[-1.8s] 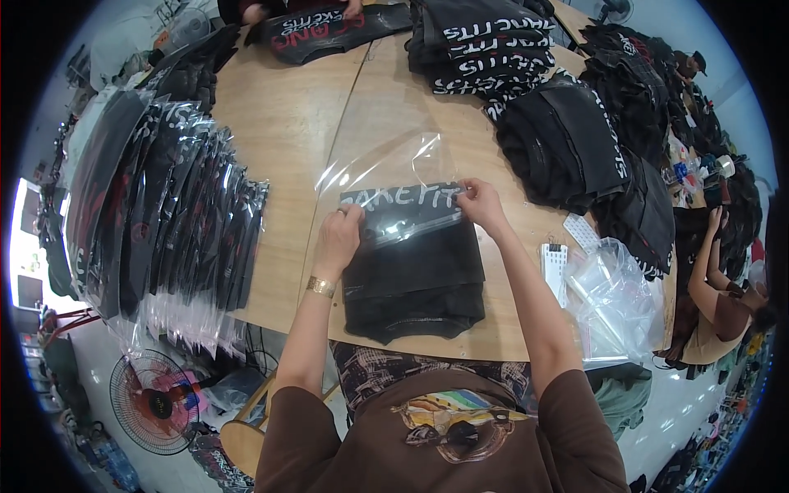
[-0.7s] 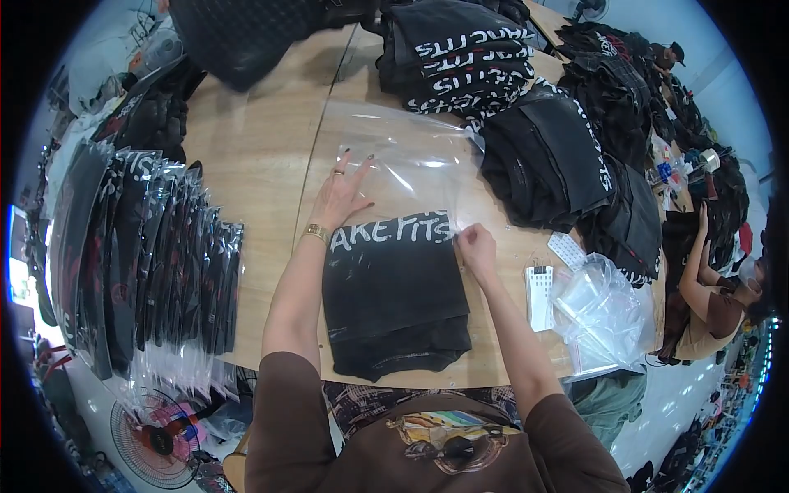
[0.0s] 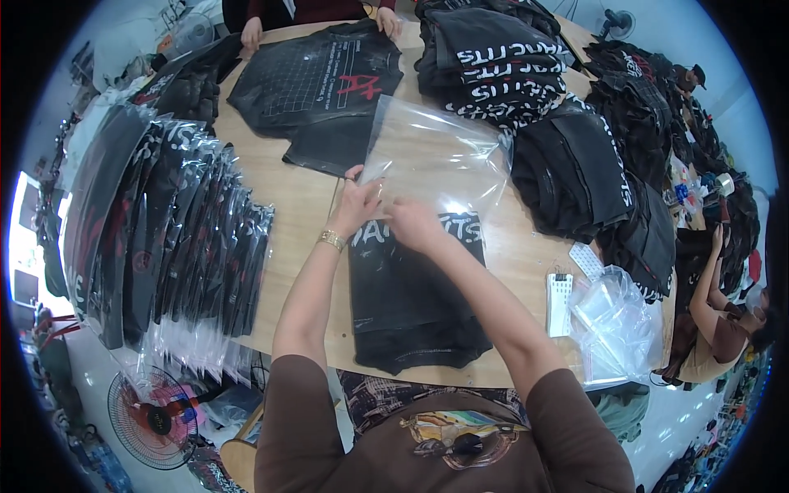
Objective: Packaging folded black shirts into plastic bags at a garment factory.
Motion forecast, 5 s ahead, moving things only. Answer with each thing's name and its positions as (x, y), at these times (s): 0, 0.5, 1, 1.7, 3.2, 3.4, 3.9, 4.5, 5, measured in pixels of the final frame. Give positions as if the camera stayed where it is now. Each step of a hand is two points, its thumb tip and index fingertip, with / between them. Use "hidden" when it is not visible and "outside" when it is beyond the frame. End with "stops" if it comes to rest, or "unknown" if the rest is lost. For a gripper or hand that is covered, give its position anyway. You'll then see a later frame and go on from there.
folded black printed shirt: (415, 293) (422, 281) (425, 279) (426, 284) (415, 322) (412, 330) (423, 309) (424, 229) (423, 192)
clear plastic bag: (432, 173) (426, 181) (428, 175) (450, 201) (441, 234) (429, 235) (423, 235) (426, 205) (429, 209)
left hand: (374, 199)/(382, 180) (371, 206)/(382, 182) (367, 213)/(377, 182) (386, 211)/(400, 194) (356, 270)/(357, 280) (350, 296)/(353, 300) (359, 310)/(359, 317) (354, 272)/(353, 278) (359, 283)/(363, 291)
right hand: (392, 223)/(397, 218) (406, 213)/(406, 206) (484, 200)/(495, 187) (512, 246)/(510, 247) (493, 325)/(491, 330) (488, 324)/(490, 330) (499, 308)/(499, 314) (500, 264)/(497, 272) (505, 273)/(502, 280)

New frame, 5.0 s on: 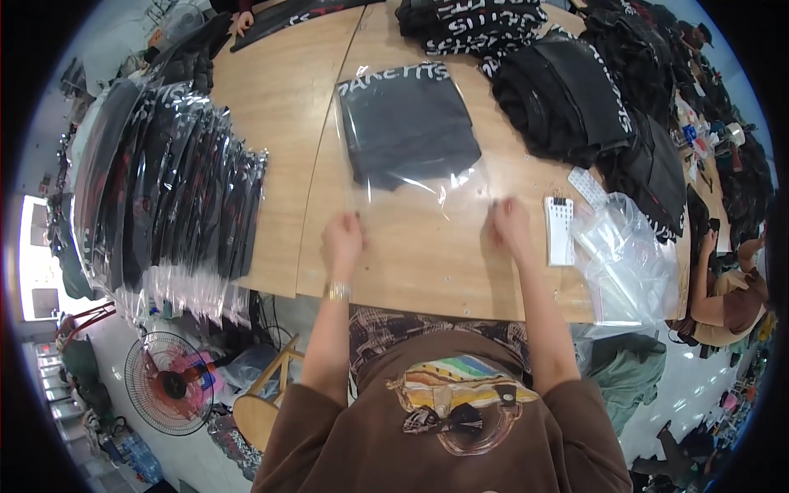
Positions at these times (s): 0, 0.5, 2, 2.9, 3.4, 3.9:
folded black printed shirt: (407, 126) (408, 143) (408, 143) (406, 149) (406, 162) (409, 160)
clear plastic bag: (411, 138) (413, 163) (414, 165) (411, 170) (408, 170) (410, 164)
left hand: (348, 217)/(353, 225) (356, 259)/(354, 264) (344, 259)/(351, 268) (336, 236)/(337, 233) (335, 257)/(340, 248) (336, 231)/(339, 236)
right hand: (498, 199)/(495, 207) (447, 250)/(448, 241) (666, 240)/(663, 238) (499, 220)/(497, 213) (501, 236)/(493, 229) (496, 203)/(494, 208)

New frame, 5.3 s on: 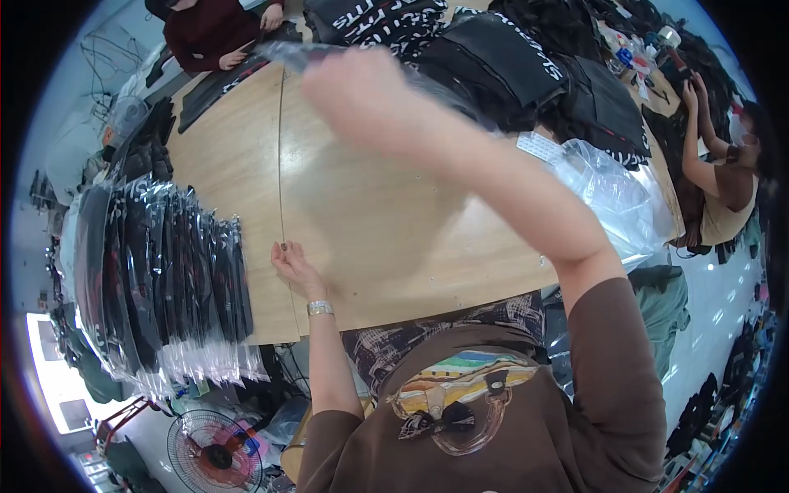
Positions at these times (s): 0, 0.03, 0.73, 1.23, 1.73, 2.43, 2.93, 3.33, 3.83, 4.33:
folded black printed shirt: (413, 80) (402, 94) (386, 207) (672, 315) (579, 339) stops
clear plastic bag: (407, 78) (396, 91) (390, 208) (676, 320) (579, 339) stops
folded black printed shirt: (496, 59) (496, 59) (496, 59) (496, 59) (496, 59) (496, 59) (490, 64) (496, 116) (437, 192) (378, 240)
left hand: (284, 248)/(276, 243) (285, 248)/(277, 242) (294, 241)/(287, 235) (283, 236)/(279, 229) (291, 233)/(286, 227) (319, 239)/(306, 232) (322, 240)/(309, 234) (386, 146)/(374, 138) (368, 212)/(355, 214) (338, 253)/(315, 235)
right hand: (341, 104)/(337, 93) (346, 131)/(340, 119) (450, 229)/(457, 240) (763, 322)/(761, 306) (582, 422)/(578, 425) (555, 110)/(553, 109) (516, 96)/(511, 102) (509, 161)/(513, 158) (478, 219)/(484, 221) (477, 238)/(482, 236)

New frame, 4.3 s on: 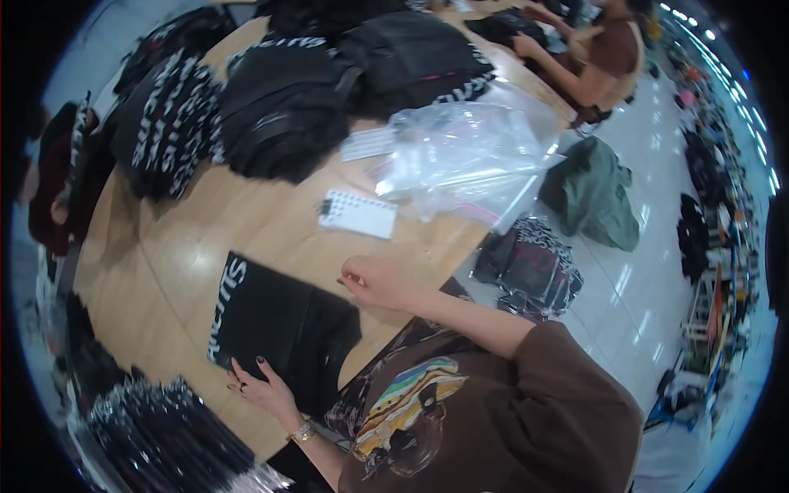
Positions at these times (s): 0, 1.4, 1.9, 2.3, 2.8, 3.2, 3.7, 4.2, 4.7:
clear plastic bag: hidden (556, 88) (319, 186) (204, 264) (229, 235) (248, 287) (254, 323) (264, 314) (254, 300)
left hand: (261, 362)/(235, 359) (281, 342)/(250, 338) (298, 363)/(281, 357) (231, 366)/(229, 343) (224, 326)/(225, 318) (269, 371)/(251, 366) (292, 371)/(249, 376) (287, 368)/(243, 378) (302, 319)/(276, 307)
right hand: (355, 279)/(358, 273) outside/(549, 2) (256, 248)/(256, 240) (125, 185)/(108, 201) (285, 162)/(278, 167) (267, 210)/(274, 211) (276, 238)/(281, 217) (342, 272)/(329, 251) (315, 274)/(306, 254)

